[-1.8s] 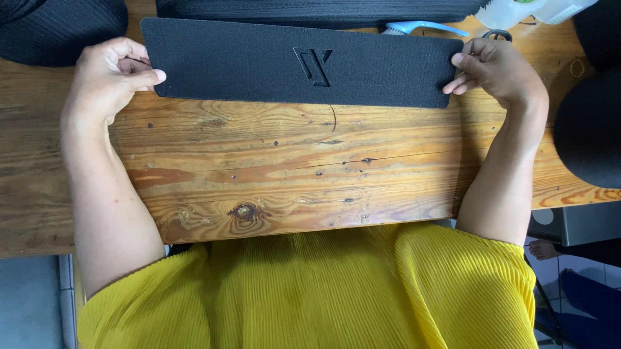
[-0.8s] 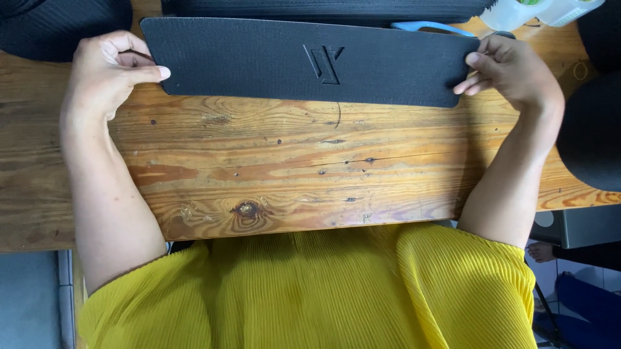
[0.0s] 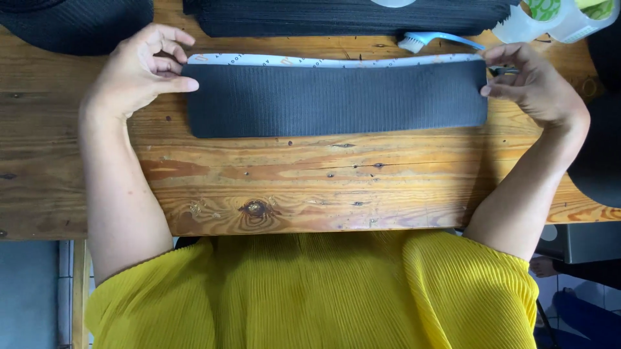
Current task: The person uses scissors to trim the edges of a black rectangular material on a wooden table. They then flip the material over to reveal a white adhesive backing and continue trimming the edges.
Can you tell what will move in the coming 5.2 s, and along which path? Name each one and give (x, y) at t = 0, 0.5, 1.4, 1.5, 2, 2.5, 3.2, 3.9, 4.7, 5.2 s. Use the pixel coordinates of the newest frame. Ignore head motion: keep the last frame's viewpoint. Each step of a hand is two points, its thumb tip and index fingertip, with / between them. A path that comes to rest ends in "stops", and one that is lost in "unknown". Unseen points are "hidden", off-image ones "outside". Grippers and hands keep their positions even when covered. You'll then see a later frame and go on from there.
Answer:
black ribbed rectangular strip: (337, 99) (324, 123) (322, 132) (326, 131) (343, 114) (345, 113) (346, 112) (346, 112) (327, 121) (288, 125)
black logo panel with white printed backing: (336, 64) (316, 86) (300, 92) (306, 90) (330, 77) (333, 76) (333, 74) (335, 75) (304, 83) (278, 156)
left hand: (195, 90)/(191, 43) (197, 86)/(203, 62) (204, 69)/(211, 62) (207, 70)/(215, 64) (217, 62)/(229, 55) (215, 60)/(230, 55) (218, 61)/(231, 54) (200, 43)/(221, 33) (194, 93)/(194, 67) (166, 34)/(179, 21)
right hand: (485, 91)/(488, 57) (453, 96)/(451, 94) (431, 99)/(423, 100) (434, 96)/(427, 92) (455, 82)/(446, 79) (457, 83)/(449, 80) (461, 81)/(453, 80) (460, 81)/(452, 79) (437, 99)/(432, 97) (427, 98)/(419, 105)

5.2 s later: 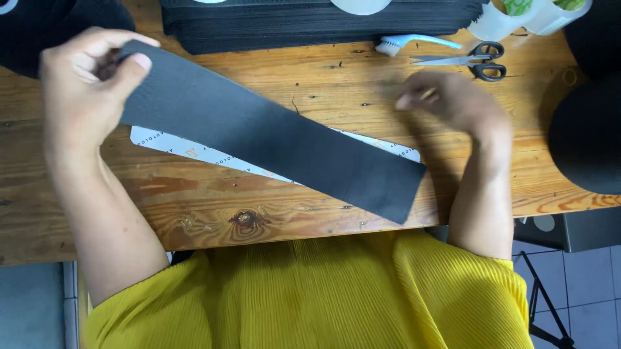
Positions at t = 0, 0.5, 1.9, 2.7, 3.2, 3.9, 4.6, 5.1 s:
black ribbed rectangular strip: (270, 136) (317, 164) (295, 178) (291, 177) (281, 177) stops
black-handled scissors: (467, 60) (460, 56) (346, 89) (311, 119) (314, 119) stops
left hand: (142, 57)/(153, 44) (244, 74)/(253, 68) (231, 101)/(239, 86) (250, 118)/(263, 114) (246, 117)/(252, 126) (251, 119)/(265, 109) (255, 120)/(262, 126) (253, 118)/(245, 140)
right hand: (407, 99)/(399, 106) (498, 74)/(483, 67) (324, 123)/(329, 111) (304, 160)/(323, 130) (305, 155)/(328, 127) (306, 157)/(328, 123) (306, 156)/(328, 127) (308, 156)/(331, 129)

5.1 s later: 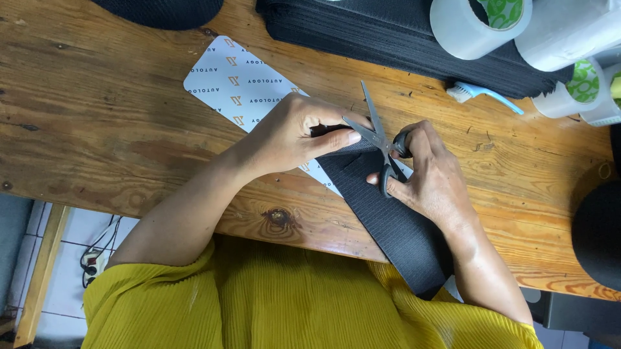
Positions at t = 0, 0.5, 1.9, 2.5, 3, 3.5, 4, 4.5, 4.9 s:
black ribbed rectangular strip: (374, 199) (372, 198) (371, 196) (370, 193) (366, 182) (359, 169) (365, 167) (368, 168) (341, 121)
black-handled scissors: (383, 143) (383, 145) (383, 146) (382, 148) (455, 106) (521, 93) (489, 130) stops
left hand: (361, 130)/(342, 148) (361, 129)/(342, 147) (345, 135)/(364, 128) (341, 136)/(353, 134) (344, 115)/(352, 105) (307, 56)/(322, 28) (287, 59)/(317, 47) (278, 42)/(323, 43) (253, 27)/(236, 13)
right hand: (369, 175)/(400, 156) (371, 177)/(403, 158) (379, 176)/(403, 160) (388, 179)/(405, 160) (424, 140)/(427, 134) (486, 109)/(495, 114) (502, 150)/(508, 138) (498, 149)/(510, 129) (496, 146)/(511, 137)

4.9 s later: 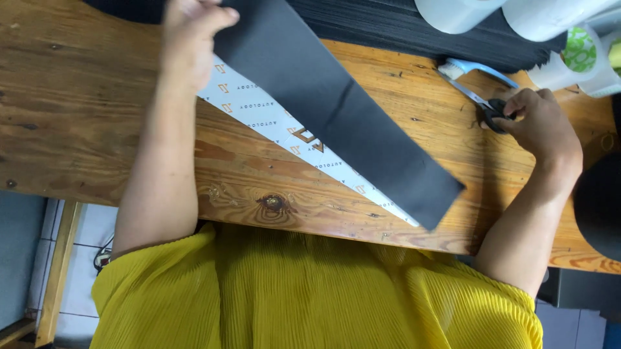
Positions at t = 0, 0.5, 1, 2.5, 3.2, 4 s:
black ribbed rectangular strip: (330, 105) (310, 71) (306, 71) (319, 84) (346, 83) (366, 76)
black-handled scissors: (482, 104) (482, 101) (461, 86) stops
left hand: (236, 15)/(218, 1) (184, 0)/(150, 7) (179, 2)/(151, 6) outside (190, 23)/(203, 7) (215, 20)/(219, 2)
right hand: (493, 124)/(508, 113) (500, 123)/(509, 112) (450, 107)/(463, 100) (518, 111)/(519, 119) (528, 101)/(530, 102) (544, 94)/(548, 97)

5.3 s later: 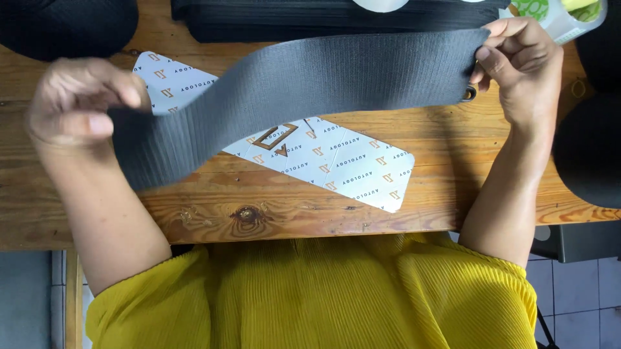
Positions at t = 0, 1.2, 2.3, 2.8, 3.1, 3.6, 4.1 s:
black ribbed rectangular strip: (286, 82) (264, 146) (229, 160) (238, 169) (242, 181) stops
black-handled scissors: (470, 93) (470, 93) (409, 100) (357, 82) (347, 89) stops
left hand: (103, 130)/(132, 98) (344, 42)/outside (282, 67)/(276, 61) (285, 58)/(283, 40) (295, 66)/(296, 56) (302, 71)/(306, 60) (301, 71)/(305, 62)
right hand: (478, 46)/(486, 36) (402, 112)/(393, 78) (434, 115)/(424, 102) (367, 129)/(348, 104) (359, 133)/(344, 120) (353, 134)/(341, 121) (352, 133)/(342, 118)

